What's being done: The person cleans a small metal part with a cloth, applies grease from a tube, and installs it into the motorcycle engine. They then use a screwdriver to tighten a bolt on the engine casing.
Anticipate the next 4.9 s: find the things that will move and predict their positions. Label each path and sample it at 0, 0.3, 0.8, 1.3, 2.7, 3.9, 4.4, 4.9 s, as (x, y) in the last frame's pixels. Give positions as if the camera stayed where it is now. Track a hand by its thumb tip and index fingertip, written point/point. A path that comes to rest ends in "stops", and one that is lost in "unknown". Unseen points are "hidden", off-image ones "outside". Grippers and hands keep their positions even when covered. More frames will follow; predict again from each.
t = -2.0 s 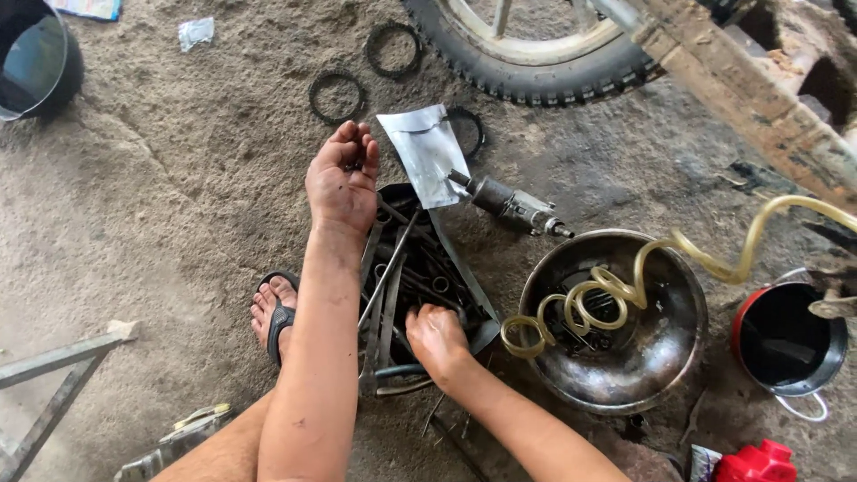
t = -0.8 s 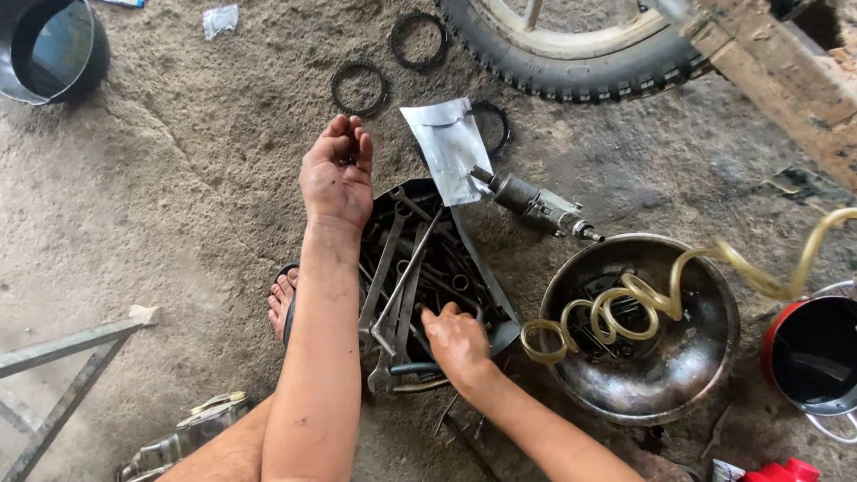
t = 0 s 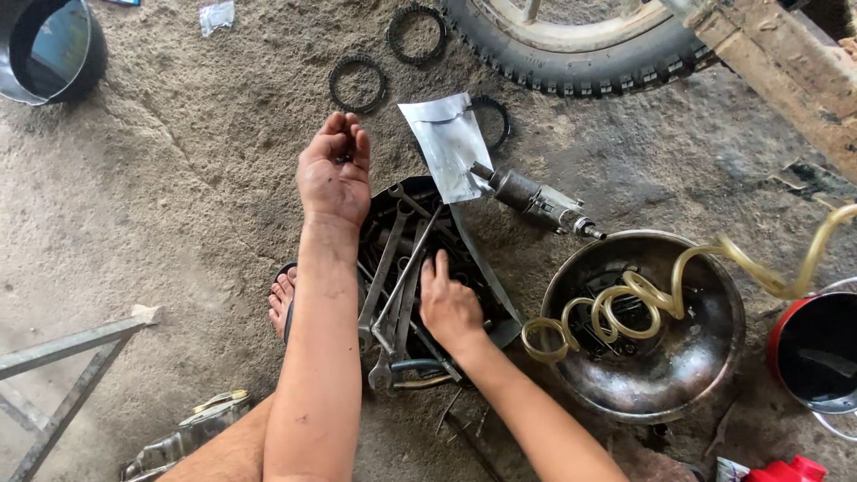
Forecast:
steel open-end wrench: (392, 321) (392, 321) (428, 337) (428, 350) hidden hidden hidden hidden
left hand: (339, 133)/(339, 113) (328, 132)/(327, 113) (324, 134)/(322, 115) (330, 137)/(330, 117) (830, 385)/(779, 414) outside outside outside
right hand: (425, 293)/(432, 267) (435, 294)/(439, 295) (482, 322)/(489, 314) (439, 278)/(433, 265) outside outside outside outside

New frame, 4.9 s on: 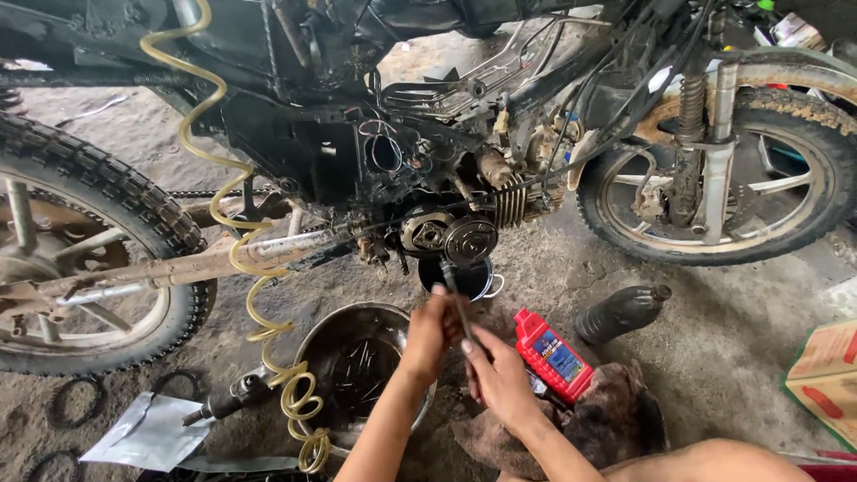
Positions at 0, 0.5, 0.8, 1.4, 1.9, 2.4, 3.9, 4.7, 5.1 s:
red-handled screwdriver: (466, 329) (484, 351) (482, 357) (482, 353) (500, 337) (497, 318) (503, 313) stops
left hand: (441, 294)/(461, 306) (435, 296)/(446, 282) (432, 295)/(445, 283) (444, 285)/(455, 280) (470, 270)/(477, 269) (472, 257)/(476, 257) (475, 262)/(481, 268) (480, 257)/(484, 266) (473, 263)/(482, 269)
right hand: (466, 347)/(465, 327) (487, 363)/(479, 361) (484, 371)/(477, 361) (484, 365)/(476, 355) (499, 346)/(501, 329) (493, 325)/(490, 313) (500, 307)/(489, 313) (497, 315)/(497, 322) (503, 313)/(497, 323)

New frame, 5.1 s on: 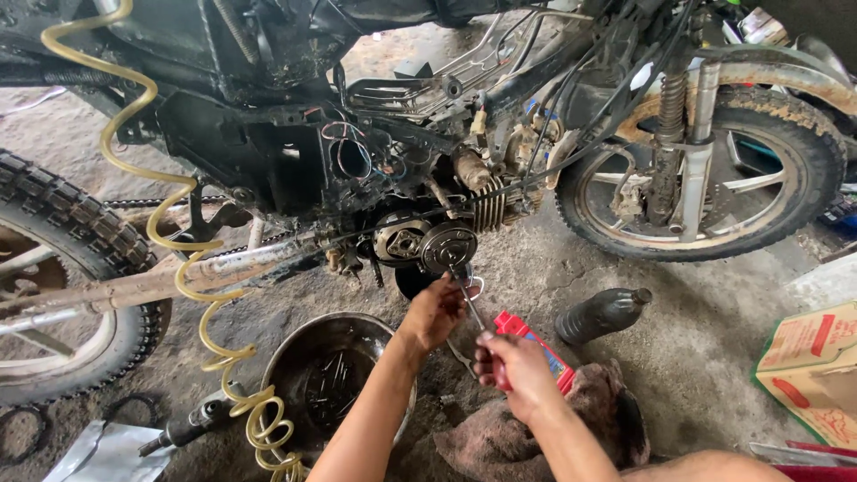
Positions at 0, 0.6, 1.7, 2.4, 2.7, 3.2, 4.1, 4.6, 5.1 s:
red-handled screwdriver: (483, 332) (477, 324) (481, 347) (472, 330) (471, 324) (464, 318) (464, 312) stops
left hand: (452, 280)/(461, 285) (439, 311)/(441, 306) (423, 280)/(431, 272) (431, 260)/(440, 262) (433, 257)/(445, 260) (433, 261)/(450, 264) (450, 275)/(467, 282) (453, 286)/(464, 293) (449, 278)/(458, 283)
right hand: (485, 334)/(479, 344) (480, 332)/(475, 327) (483, 363)/(489, 344) (472, 340)/(476, 329) (470, 336)/(476, 321) (468, 325)/(464, 318) (475, 345)/(487, 313) (474, 348)/(491, 326) (487, 333)/(487, 332)

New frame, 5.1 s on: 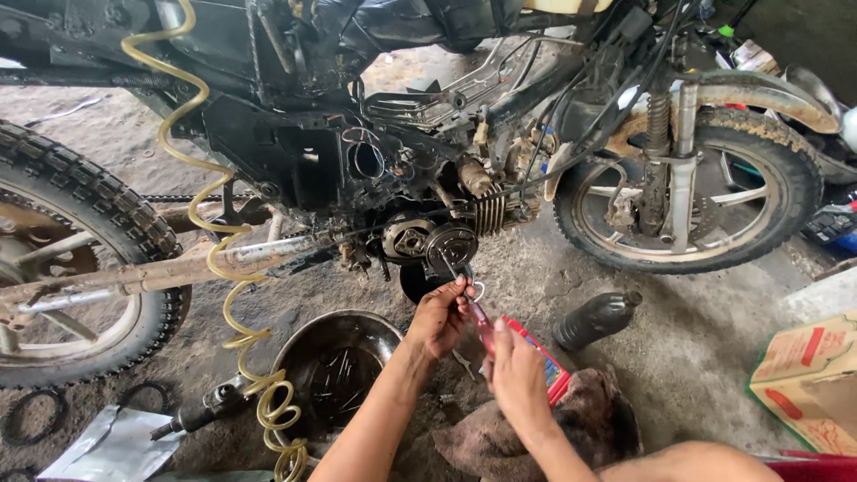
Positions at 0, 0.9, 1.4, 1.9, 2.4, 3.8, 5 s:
red-handled screwdriver: (473, 307) (470, 310) (471, 313) (476, 312) (474, 307) (493, 348) (502, 346)
left hand: (458, 278)/(466, 283) (455, 278)/(463, 280) (454, 278)/(460, 282) (456, 277)/(463, 280) (450, 284)/(462, 286) (436, 267)/(450, 254) (450, 270)/(462, 258)
right hand: (494, 327)/(493, 328) (488, 341)/(492, 333) (484, 340)/(492, 340) (478, 340)/(493, 324) (483, 328)/(476, 338) (503, 371)/(508, 348) (512, 369)/(515, 348)

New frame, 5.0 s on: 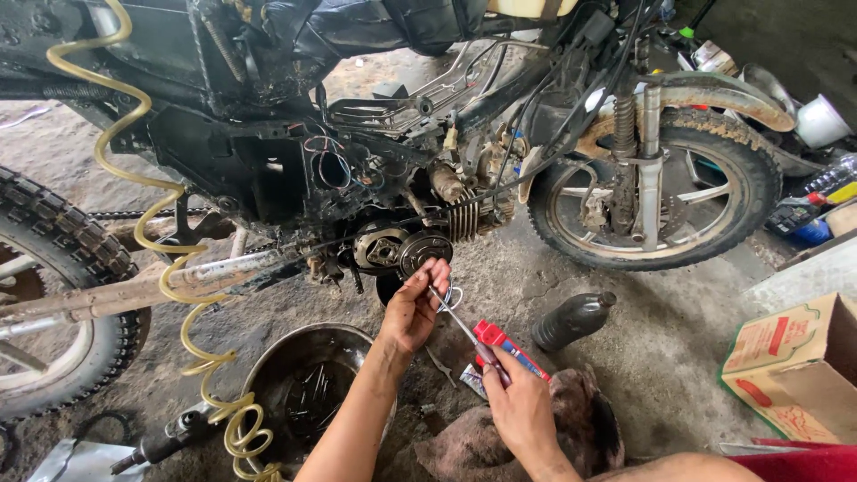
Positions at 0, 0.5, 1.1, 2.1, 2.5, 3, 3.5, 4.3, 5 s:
red-handled screwdriver: (477, 344) (482, 316) (480, 310) stops
left hand: (423, 272)/(434, 260) (443, 260)/(452, 257) (449, 265)/(467, 264) (466, 284)/(474, 283) stops
right hand: (487, 367)/(490, 345) (485, 346)/(499, 320) (480, 333)/(494, 308) (487, 333)/(506, 316) (493, 328)/(495, 325) (500, 319)/(503, 317) (488, 338)/(507, 317) (503, 320)/(495, 333) (485, 321)/(493, 320)

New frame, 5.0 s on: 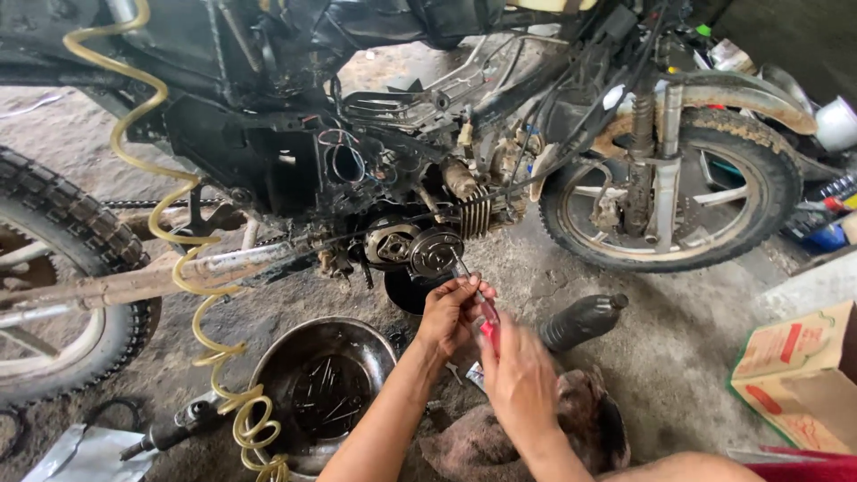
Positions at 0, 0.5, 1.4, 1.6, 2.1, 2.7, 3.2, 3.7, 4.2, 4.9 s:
red-handled screwdriver: (483, 303) (484, 298) (492, 287) (487, 282) (481, 288) (482, 279) (480, 293) (476, 292) (475, 290) (482, 315)
left hand: (473, 278)/(477, 281) (435, 252)/(424, 231) (451, 219)/(438, 220) (450, 219)/(436, 222) (447, 219)/(433, 222) (439, 214)/(429, 220) (449, 221)/(437, 215) (450, 218)/(437, 211) (448, 220)/(436, 215) (442, 269)/(438, 207)
right hand: (495, 319)/(502, 318) (489, 316)/(496, 295) (490, 312)/(492, 280) (491, 313)/(491, 278) (486, 321)/(486, 283) (485, 302)/(484, 274) (483, 331)/(482, 291) (480, 335)/(478, 289) (480, 326)/(479, 287) (485, 332)/(484, 306)

